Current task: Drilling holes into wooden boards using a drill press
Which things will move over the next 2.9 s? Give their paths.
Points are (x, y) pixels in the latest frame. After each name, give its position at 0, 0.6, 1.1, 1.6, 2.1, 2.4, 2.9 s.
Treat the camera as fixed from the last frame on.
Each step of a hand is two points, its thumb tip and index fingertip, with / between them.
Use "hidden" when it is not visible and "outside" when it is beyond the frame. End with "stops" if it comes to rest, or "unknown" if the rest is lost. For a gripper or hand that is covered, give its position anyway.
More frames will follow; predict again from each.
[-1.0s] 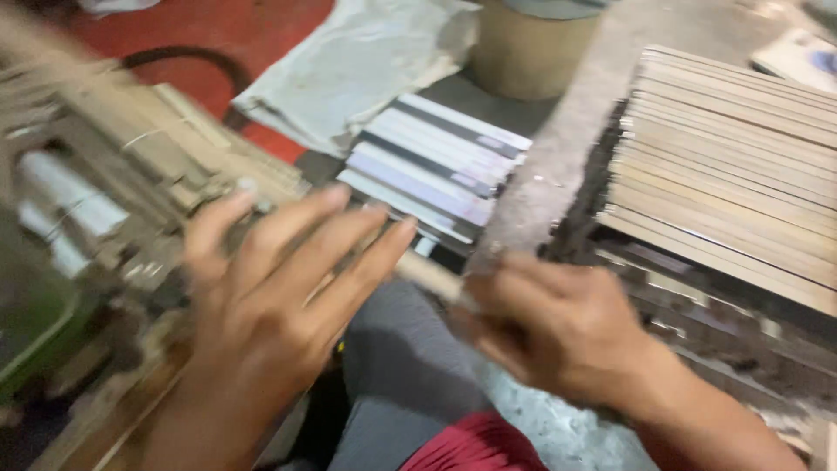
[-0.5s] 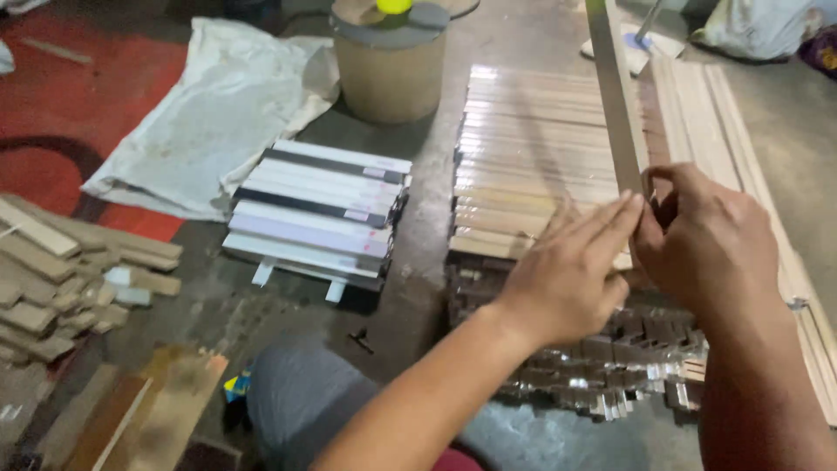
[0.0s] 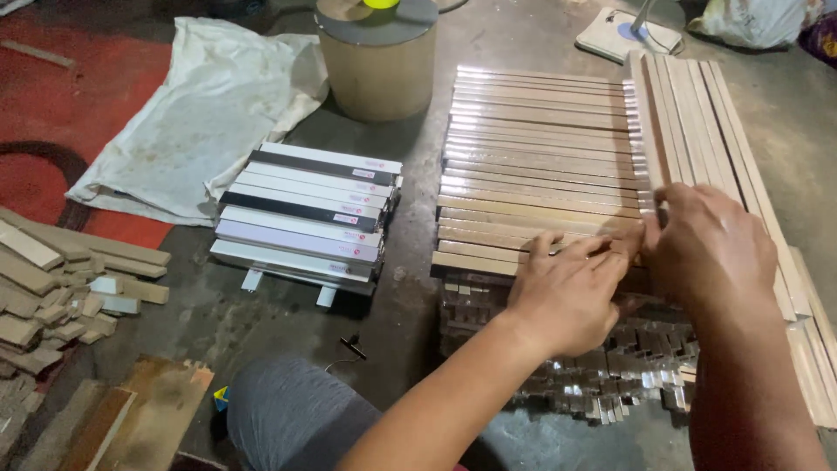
long light-brown wooden strip: (667, 164) (607, 178) hidden hidden hidden hidden hidden
white board with red logo: (290, 259) (290, 259) (290, 259) (287, 263) (278, 275) (249, 281) (165, 383)
left hand: (616, 307)/(626, 267) (439, 222)/(447, 197) (331, 298)/(326, 290) (341, 291)/(335, 288) (318, 286)/(315, 293) (278, 300)/(277, 303) outside/(114, 462)
right hand: (654, 217)/(661, 203) (497, 296)/(493, 306) (368, 285)/(377, 287) (366, 276)/(372, 288) (344, 310)/(353, 310) (308, 306)/(313, 311) (190, 274)/(207, 258)

